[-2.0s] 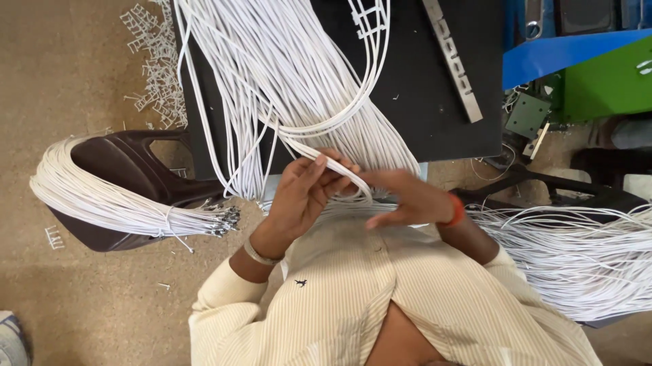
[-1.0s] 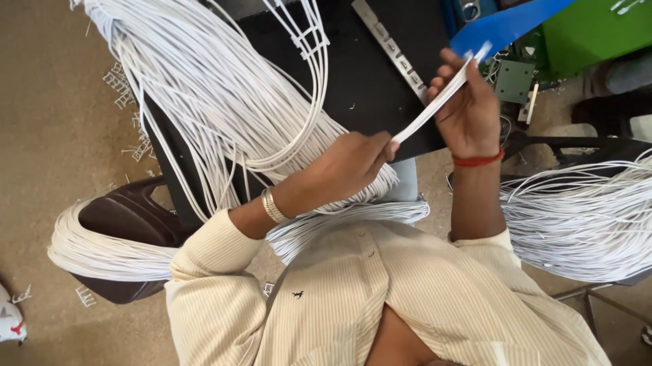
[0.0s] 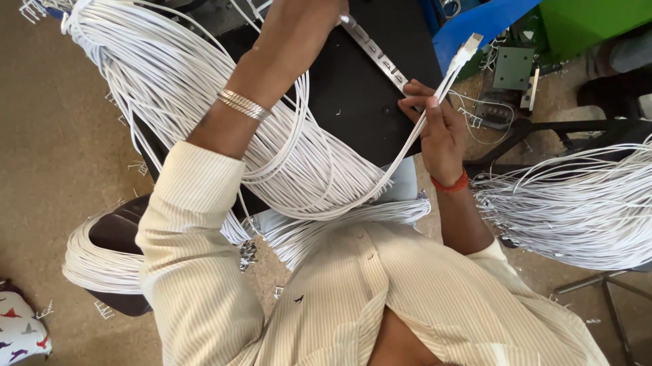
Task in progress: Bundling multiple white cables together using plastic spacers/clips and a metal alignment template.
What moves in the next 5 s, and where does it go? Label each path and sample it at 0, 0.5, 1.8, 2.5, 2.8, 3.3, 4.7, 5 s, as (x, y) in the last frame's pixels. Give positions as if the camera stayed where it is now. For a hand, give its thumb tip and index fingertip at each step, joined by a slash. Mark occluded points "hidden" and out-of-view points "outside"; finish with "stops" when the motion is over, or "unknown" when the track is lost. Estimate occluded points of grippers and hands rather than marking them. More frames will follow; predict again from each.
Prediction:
bunch of white USB cables: (399, 161) (400, 163) (388, 158) (389, 157) (389, 156) (386, 158) (400, 159) (401, 158)
left hand: (337, 13)/(336, 10) (385, 76)/(391, 64) (380, 112)/(377, 87) (378, 105)/(382, 84) (377, 94)/(382, 87) (377, 100)/(388, 83) (344, 18)/(341, 21) (422, 80)/(420, 57)
right hand: (433, 100)/(408, 100) (436, 88)/(415, 98) (394, 90)/(385, 109) (397, 87)/(388, 108) (399, 89)/(387, 111) (402, 84)/(392, 118) (432, 102)/(409, 100) (423, 104)/(408, 98)

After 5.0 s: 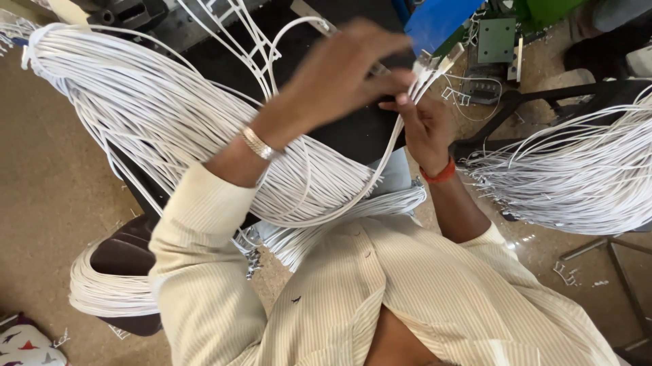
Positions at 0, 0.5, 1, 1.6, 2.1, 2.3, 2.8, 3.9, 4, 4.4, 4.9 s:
bunch of white USB cables: (388, 153) (390, 155) (388, 155) (387, 153) (386, 154) (384, 154) (393, 155) (344, 166) stops
left hand: (399, 71)/(395, 47) (384, 85)/(389, 69) (381, 91)/(388, 74) (377, 94)/(385, 80) (379, 95)/(389, 79) (384, 100)/(388, 81) (338, 35)/(341, 33) (402, 84)/(402, 74) (403, 93)/(405, 83) (398, 95)/(405, 79) (395, 94)/(406, 79)
right hand: (405, 94)/(390, 89) (424, 69)/(403, 100) (404, 78)/(396, 105) (408, 80)/(393, 107) (404, 77)/(396, 111) (402, 80)/(391, 111) (425, 81)/(398, 86) (442, 73)/(418, 105) (430, 76)/(415, 109) (416, 81)/(411, 109) (423, 79)/(409, 108)

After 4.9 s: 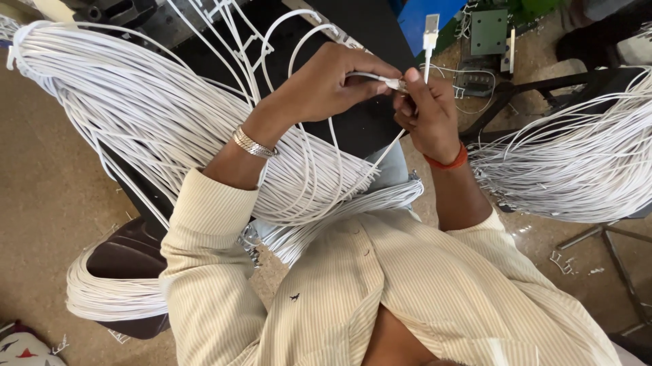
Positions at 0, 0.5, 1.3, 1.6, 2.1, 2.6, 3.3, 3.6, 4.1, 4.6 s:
bunch of white USB cables: (338, 168) (329, 168) (315, 168) (321, 169) (338, 169) (334, 170) (334, 170) (335, 169) (334, 169) (323, 170)
left hand: (386, 92)/(397, 76) (382, 90)/(394, 71) (351, 40)/(345, 43) (376, 56)/(370, 52) (402, 94)/(412, 65) (396, 99)/(406, 83) (400, 104)/(403, 85) (398, 100)/(403, 84) (397, 99)/(398, 81) (376, 61)/(381, 53)
right hand: (415, 76)/(402, 106) (411, 67)/(407, 111) (417, 76)/(387, 101) (402, 80)/(381, 88) (446, 75)/(418, 96) (421, 78)/(413, 112) (427, 78)/(408, 110) (423, 77)/(413, 107) (412, 81)/(405, 106) (400, 77)/(405, 67)

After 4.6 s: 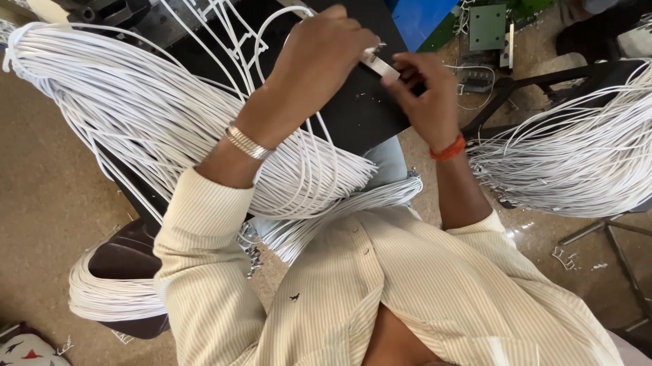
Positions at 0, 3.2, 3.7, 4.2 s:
right hand: (393, 74)/(398, 63) (379, 71)/(374, 71) (377, 67)/(375, 66) (378, 68)/(374, 65)

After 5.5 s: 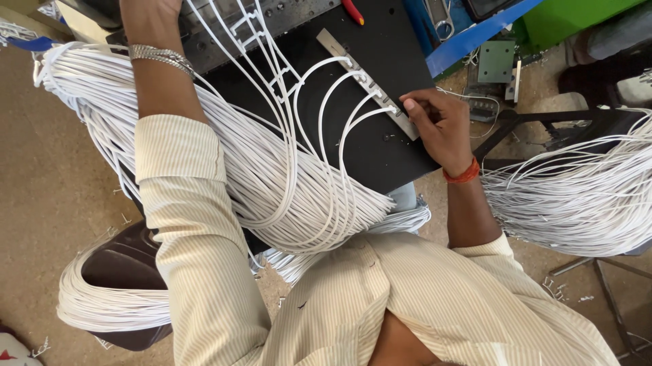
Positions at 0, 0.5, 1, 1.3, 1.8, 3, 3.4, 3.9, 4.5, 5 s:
slotted metal template bar: (368, 84) (368, 84) (368, 84) (368, 84) (368, 84) (348, 85) (350, 88) (345, 84) stops
right hand: (408, 101)/(405, 98) (408, 101)/(405, 97) (405, 100)/(402, 97) (395, 97)/(394, 94) (398, 180)/(404, 115) (375, 122)/(379, 105) (371, 128)/(374, 91) (370, 123)/(374, 95) stops

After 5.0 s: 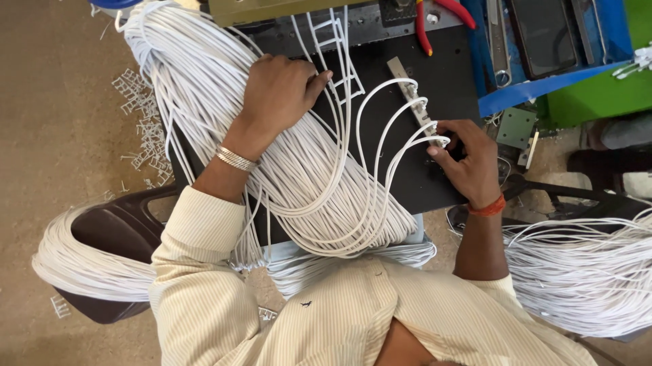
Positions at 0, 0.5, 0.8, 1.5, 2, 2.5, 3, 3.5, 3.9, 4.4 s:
white ladder-shaped plastic piece: (338, 60) (338, 60) (338, 60) (338, 60) (338, 60) (338, 60) (338, 60) (353, 68) (389, 60) (356, 37)
left hand: (330, 75)/(304, 91) (331, 77)/(306, 91) (331, 77)/(304, 93) (328, 75)/(303, 90) (327, 62)/(303, 48) (326, 34)/(336, 33) (334, 39)/(340, 39) (336, 40)/(342, 39) (339, 39)/(343, 43) (338, 43)/(340, 35)
right hand: (425, 149)/(439, 126) (426, 156)/(439, 127) (423, 157)/(438, 129) (427, 148)/(439, 126) (424, 147)/(436, 127) (442, 153)/(418, 140) (373, 64)/(355, 48) (360, 69)/(352, 53) (408, 79)/(394, 47) (382, 111)/(378, 62)

